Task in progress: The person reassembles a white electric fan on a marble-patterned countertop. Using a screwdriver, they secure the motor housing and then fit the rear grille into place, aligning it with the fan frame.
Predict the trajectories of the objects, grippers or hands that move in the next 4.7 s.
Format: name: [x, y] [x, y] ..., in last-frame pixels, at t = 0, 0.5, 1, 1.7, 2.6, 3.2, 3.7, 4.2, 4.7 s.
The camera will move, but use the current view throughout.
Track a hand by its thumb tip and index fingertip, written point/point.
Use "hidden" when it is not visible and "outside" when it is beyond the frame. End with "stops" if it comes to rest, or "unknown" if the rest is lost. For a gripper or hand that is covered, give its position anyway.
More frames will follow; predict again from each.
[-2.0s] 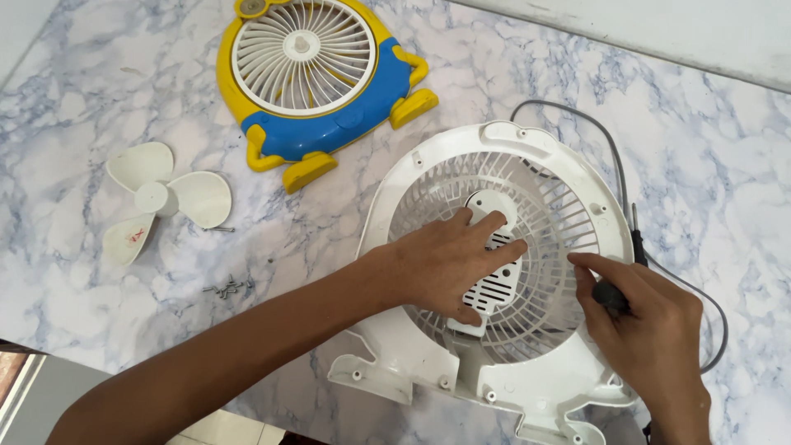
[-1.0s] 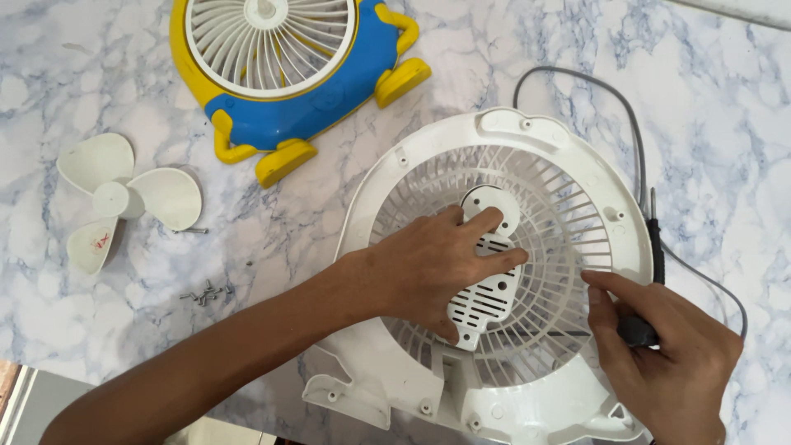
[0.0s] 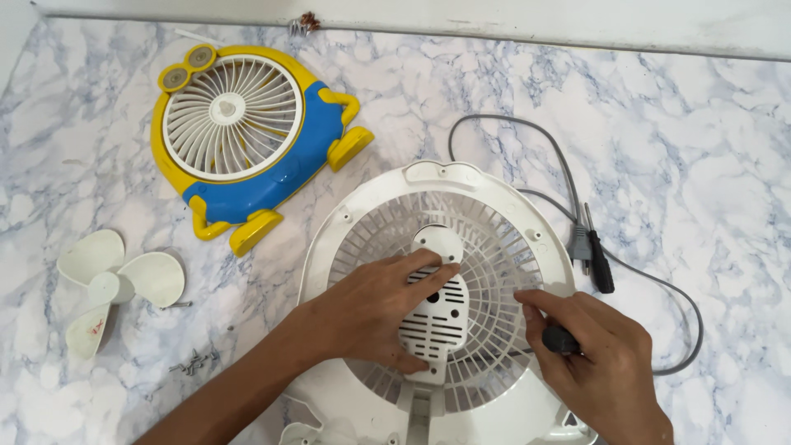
white rear fan housing with grille: [438, 311] [438, 311] [438, 311] [438, 311] [438, 311] [438, 311] [432, 301] [430, 303] [430, 293]
white slotted motor cover: [434, 304] [436, 305] [435, 303] [443, 300] [344, 252] [338, 244] [353, 257] [369, 258] [344, 231]
large black-handled screwdriver: [560, 340] [556, 339] [556, 336] [580, 317] [437, 377] [742, 384] [667, 392] [619, 397] [619, 397]
left hand: [417, 368]/[456, 268] [418, 371]/[456, 270] [420, 369]/[451, 264] [428, 362]/[451, 261] [366, 328]/[301, 199] [366, 316]/[292, 199] [371, 339]/[353, 226] [334, 251]/[333, 217] [303, 235]/[331, 227]
right hand: [529, 317]/[526, 292] [528, 318]/[524, 291] [530, 315]/[526, 290] [541, 298]/[537, 279] [436, 386]/[425, 372] [647, 346]/[640, 322] [566, 407]/[576, 366] [568, 410]/[583, 388] [461, 408]/[464, 370]

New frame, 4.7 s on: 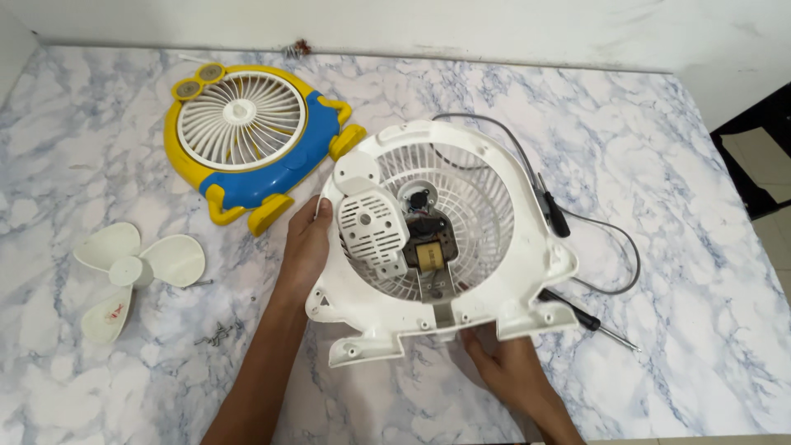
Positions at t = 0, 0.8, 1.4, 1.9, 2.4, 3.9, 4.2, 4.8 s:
white rear fan housing with grille: [435, 237] [441, 217] [439, 209] [431, 203] [422, 199] [444, 203] [435, 206] [425, 203]
left hand: [326, 199]/[345, 196] [298, 177]/[309, 160] [287, 180]/[301, 158] [283, 184]/[297, 165] [285, 184]/[295, 165] [287, 190]/[310, 179] [283, 190]/[300, 170] [276, 189]/[287, 161]
right hand: [470, 333]/[469, 302] [474, 276]/[471, 258] [460, 273]/[462, 255] [447, 270]/[445, 252] [442, 275]/[438, 258] [447, 275]/[444, 251] [446, 274]/[443, 250] [440, 274]/[435, 250]

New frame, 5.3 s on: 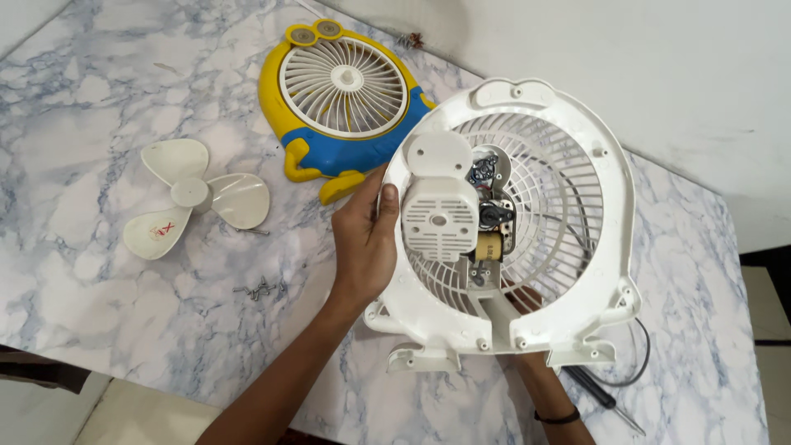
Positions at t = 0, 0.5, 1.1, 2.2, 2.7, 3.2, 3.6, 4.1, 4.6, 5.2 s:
white rear fan housing with grille: [502, 227] [495, 234] [492, 233] [485, 239] [487, 244] [493, 280] [498, 295] [514, 290] stops
white slotted motor cover: [440, 205] [440, 205] [440, 205] [440, 205] [440, 205] [440, 205] [492, 220] [517, 254] [519, 255] [503, 261]
left hand: [391, 188]/[389, 158] [392, 184]/[391, 157] [394, 185]/[399, 161] [390, 189]/[392, 176] [402, 189]/[404, 178] [423, 204]/[426, 202] [422, 212]/[425, 205] stops
right hand: [480, 305]/[483, 282] [497, 353]/[499, 326] [491, 295]/[475, 281] [477, 293]/[483, 300] [473, 307]/[466, 311] [475, 301]/[471, 225] [484, 308]/[491, 198] [503, 341]/[495, 236] [502, 344]/[503, 245] [501, 345]/[493, 244]

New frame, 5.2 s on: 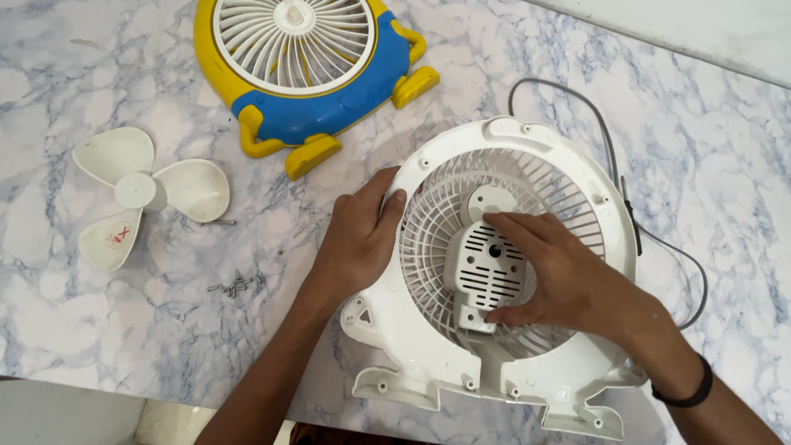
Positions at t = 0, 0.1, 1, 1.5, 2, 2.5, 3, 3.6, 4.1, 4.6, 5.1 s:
white rear fan housing with grille: [507, 272] [507, 271] [502, 271] [501, 271] [505, 270] [503, 266] [505, 270] [504, 262] [521, 262] [521, 262] [511, 268]
white slotted motor cover: [489, 257] [489, 256] [467, 256] [453, 252] [454, 253] [454, 249] [468, 242] [502, 234] [540, 247] [558, 258] [557, 256]
left hand: [401, 193]/[409, 173] [402, 193]/[408, 173] [409, 196]/[409, 178] [405, 195]/[412, 181] [408, 196]/[415, 183] [411, 196]/[414, 183] [412, 198]/[411, 178] [415, 197]/[413, 174] [468, 208]/[464, 165] [472, 312]/[532, 260] [460, 311]/[530, 266]
right hand: [498, 324]/[488, 210] [498, 324]/[487, 211] [495, 322]/[486, 211] [496, 323]/[491, 214] [497, 322]/[494, 214] [504, 325]/[492, 219] [498, 327]/[491, 216] [504, 330]/[492, 221] [504, 328]/[494, 213] [579, 218]/[613, 148] [581, 218]/[595, 158]

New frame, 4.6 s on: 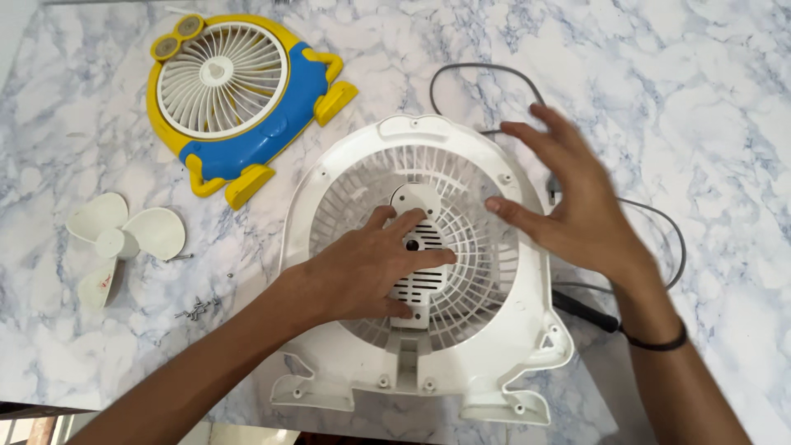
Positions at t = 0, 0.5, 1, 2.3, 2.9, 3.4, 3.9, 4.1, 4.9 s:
white rear fan housing with grille: [414, 266] [417, 269] [417, 267] [423, 266] [421, 264] [420, 260] [445, 264] stops
left hand: [406, 317]/[459, 257] [393, 318]/[457, 263] [396, 319]/[454, 264] [411, 316]/[451, 229] [412, 317]/[425, 191] [411, 318]/[416, 206] [401, 313]/[417, 224] [402, 312]/[418, 220] [357, 232]/[358, 193]
right hand: [490, 207]/[504, 129] [499, 206]/[503, 141] [515, 200]/[506, 143] [525, 202]/[515, 149] [525, 201]/[519, 150] [522, 200]/[521, 146] [477, 236]/[464, 186] [437, 281]/[419, 212] [422, 316]/[408, 210]

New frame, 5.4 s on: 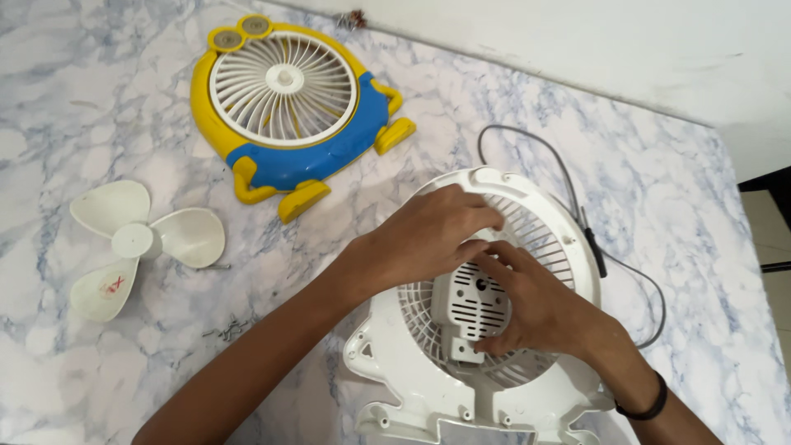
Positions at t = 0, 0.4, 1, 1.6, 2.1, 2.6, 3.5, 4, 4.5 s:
left hand: [483, 249]/[496, 229] [477, 268]/[482, 253] [470, 270]/[486, 242] [467, 271]/[487, 248] [467, 271]/[487, 248] [473, 274]/[485, 243] [465, 296]/[473, 260] [464, 296]/[482, 261] [479, 274]/[495, 252]
right hand: [483, 355]/[468, 256] [489, 358]/[474, 255] [492, 355]/[482, 267] [493, 352]/[487, 284] [493, 357]/[491, 290] [496, 351]/[489, 256] [500, 354]/[486, 246] [486, 356]/[491, 226] [496, 359]/[488, 243]

